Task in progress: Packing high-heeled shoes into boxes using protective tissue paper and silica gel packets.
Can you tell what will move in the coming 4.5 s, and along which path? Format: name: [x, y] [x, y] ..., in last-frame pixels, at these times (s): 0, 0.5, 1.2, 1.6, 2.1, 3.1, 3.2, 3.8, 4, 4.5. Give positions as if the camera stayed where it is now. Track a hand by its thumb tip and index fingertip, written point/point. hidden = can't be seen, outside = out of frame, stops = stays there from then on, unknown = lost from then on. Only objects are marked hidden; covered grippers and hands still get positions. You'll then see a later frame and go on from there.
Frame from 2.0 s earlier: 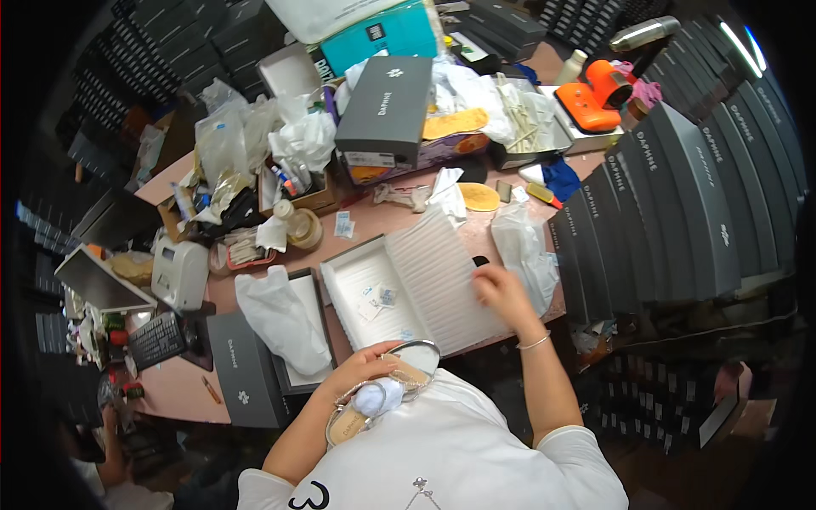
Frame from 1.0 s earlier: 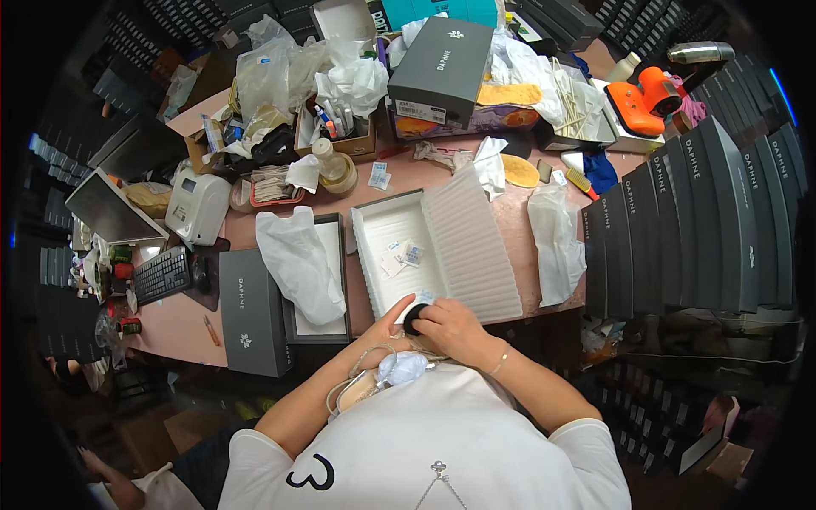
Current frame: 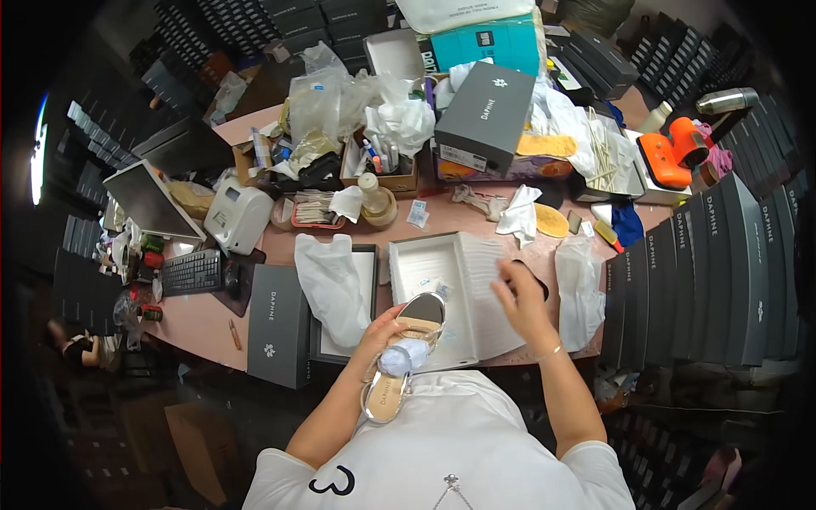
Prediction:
silver high-heeled sandal: [403, 357] [397, 356] [397, 352] [398, 355] [402, 357] [400, 355] [400, 355] [406, 354] [407, 355] [398, 335]
crumpled pale blue paper stuffing: [404, 357] [419, 355] [419, 337] [421, 340] [426, 333] [420, 337] [421, 335] [426, 327] [426, 329] [414, 305]
left hand: [405, 325]/[414, 306] [405, 345]/[406, 306] [409, 333]/[410, 322] [413, 344]/[412, 326] [423, 346]/[416, 326] [416, 348]/[420, 322] [415, 348]/[418, 324] [411, 341]/[411, 316] [421, 344]/[422, 312] [411, 314]/[412, 288]
right hand: [494, 291]/[501, 266] [431, 370]/[420, 328] [424, 349]/[421, 313] [429, 350]/[432, 328] [433, 348]/[443, 334] [435, 347]/[433, 327] [439, 347]/[437, 327] [445, 343]/[450, 331] [445, 347]/[450, 333] [469, 330]/[471, 312]

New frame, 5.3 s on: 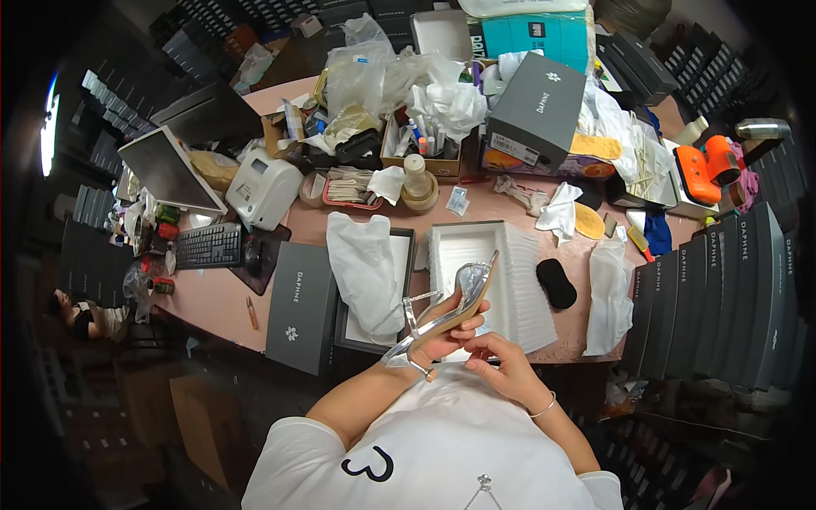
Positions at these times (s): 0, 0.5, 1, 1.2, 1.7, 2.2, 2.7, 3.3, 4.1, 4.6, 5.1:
silver high-heeled sandal: [442, 314] [455, 305] [530, 305] [529, 308] [507, 289] stops
silver high-heeled sandal: hidden hidden hidden hidden hidden hidden [460, 254] [524, 283] [456, 294] [415, 280] [425, 373]
white tissue shoe bag: [608, 295] [608, 295] [608, 295] [608, 295] [608, 291] [538, 259] [439, 297] [367, 264] [392, 239] stops
crumpled pale blue paper stuffing: [471, 279] [472, 276] [480, 299] [478, 298] [493, 286] stops
crumpled pale blue paper stuffing: hidden hidden hidden hidden hidden hidden hidden [511, 277] [465, 306] [487, 247] [487, 247]
left hand: [455, 285]/[483, 298] [459, 284]/[478, 292] [454, 296]/[460, 301] [450, 296]/[454, 300] [431, 284]/[430, 267] [497, 309]/[498, 294] [421, 306]/[425, 290] [318, 277]/[333, 274] [441, 292]/[461, 286] [376, 305]/[397, 279] [457, 336]/[460, 320]
right hand: [467, 366]/[468, 349] [466, 359]/[467, 337] [562, 314]/[548, 320] [563, 315]/[552, 321] [604, 306]/[631, 284] [505, 320]/[525, 293] [444, 356]/[439, 348] [571, 279]/[569, 278] [472, 313]/[480, 288] [480, 313]/[472, 286] [547, 285]/[552, 264]

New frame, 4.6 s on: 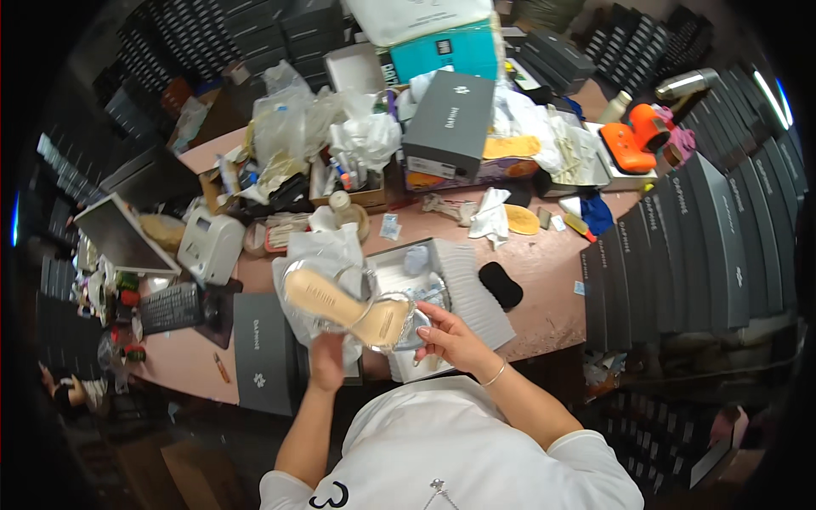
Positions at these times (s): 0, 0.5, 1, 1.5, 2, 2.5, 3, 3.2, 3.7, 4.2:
silver high-heeled sandal: [354, 310] [387, 395] [389, 404] [387, 408] [393, 394] [387, 367] [369, 353] [356, 332] [343, 337] [384, 343]
black oval sponge: [500, 284] [490, 277] [433, 364] [419, 346] [488, 257] [510, 264] stops
crumpled pale blue paper stuffing: [416, 260] [416, 260] [416, 260] [416, 260] [416, 260] [416, 260] [416, 260] [416, 260] [401, 302] [386, 347]
left hand: [323, 340]/[339, 312] [408, 354]/[410, 339] [406, 378]/[413, 363] [411, 382]/[419, 369] [414, 361]/[417, 352] [334, 354]/[338, 350] [394, 349]/[384, 319] [365, 326]/[358, 309] [326, 324]/[339, 308] [370, 324]/[387, 313]
right hand: [422, 329]/[411, 305] [491, 288]/[491, 267] [441, 381]/[437, 373] [430, 359]/[429, 356] [491, 266]/[494, 247] [442, 323]/[432, 337] [443, 319]/[425, 328] [429, 332]/[412, 340] [420, 272]/[412, 259] [400, 358]/[387, 328]

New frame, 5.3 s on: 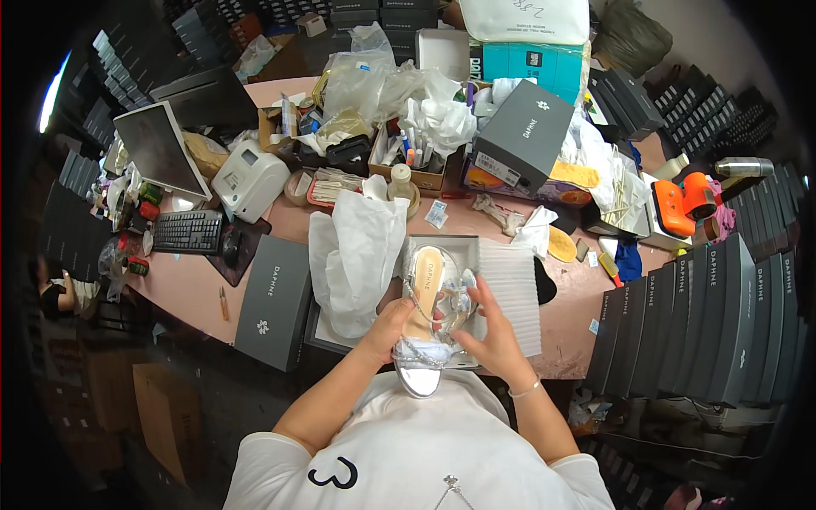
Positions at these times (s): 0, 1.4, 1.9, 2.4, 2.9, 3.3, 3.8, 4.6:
silver high-heeled sandal: [425, 321] [447, 335] [434, 335] [439, 338] [453, 322] [450, 317] [417, 373] [506, 349]
white tissue shoe bag: [366, 249] [366, 249] [366, 249] [366, 249] [366, 249] [366, 249] [366, 249] [315, 195]
crumpled pale blue paper stuffing: [422, 352] [440, 365] [433, 365] [435, 367] [449, 341] [442, 339] [423, 376] [429, 333]
left hand: [413, 297]/[437, 297] [435, 297]/[438, 294] [414, 299]/[417, 296] [422, 307]/[428, 297] [437, 306]/[456, 300] [432, 300]/[455, 295] [448, 333]/[461, 343] [269, 193]/[254, 220]
right hand: [458, 329]/[479, 278] [471, 337]/[470, 319] [481, 318]/[477, 312] [486, 320]/[481, 316] [480, 359]/[491, 338] [462, 359]/[463, 345] [465, 370]/[431, 343] [522, 349]/[492, 343]

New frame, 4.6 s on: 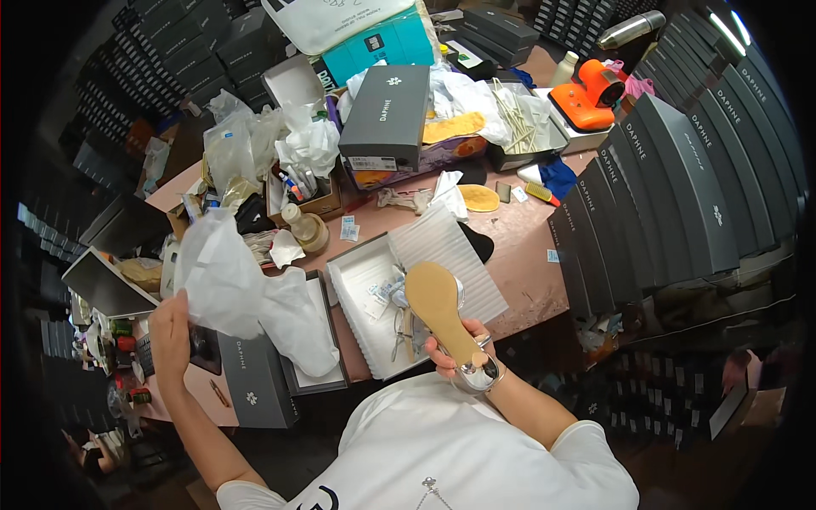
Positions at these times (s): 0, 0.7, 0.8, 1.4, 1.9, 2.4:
silver high-heeled sandal: [449, 325] [347, 336] [346, 334] [377, 346] [386, 337] [385, 340]
white tissue shoe bag: [219, 274] [285, 318] stops
crumpled pale blue paper stuffing: [371, 343] [357, 308] [360, 310] [391, 322] [398, 315] [395, 315]
small white cloth: [447, 194] [447, 194] [447, 194] [447, 194] [408, 203] [405, 210]
stained beige rag: [403, 199] [403, 199] [403, 199] [403, 199] [403, 199] [462, 205]
left hand: [181, 292]/[184, 318] [333, 345]/[366, 340] [331, 341]/[356, 337] [371, 364]/[388, 364] [389, 351]/[393, 348] [387, 352]/[389, 348]
right hand: [467, 317]/[430, 326] [355, 342]/[347, 355] [351, 349]/[360, 347] [476, 200]/[473, 197] [416, 222]/[412, 215] [458, 191]/[456, 195]

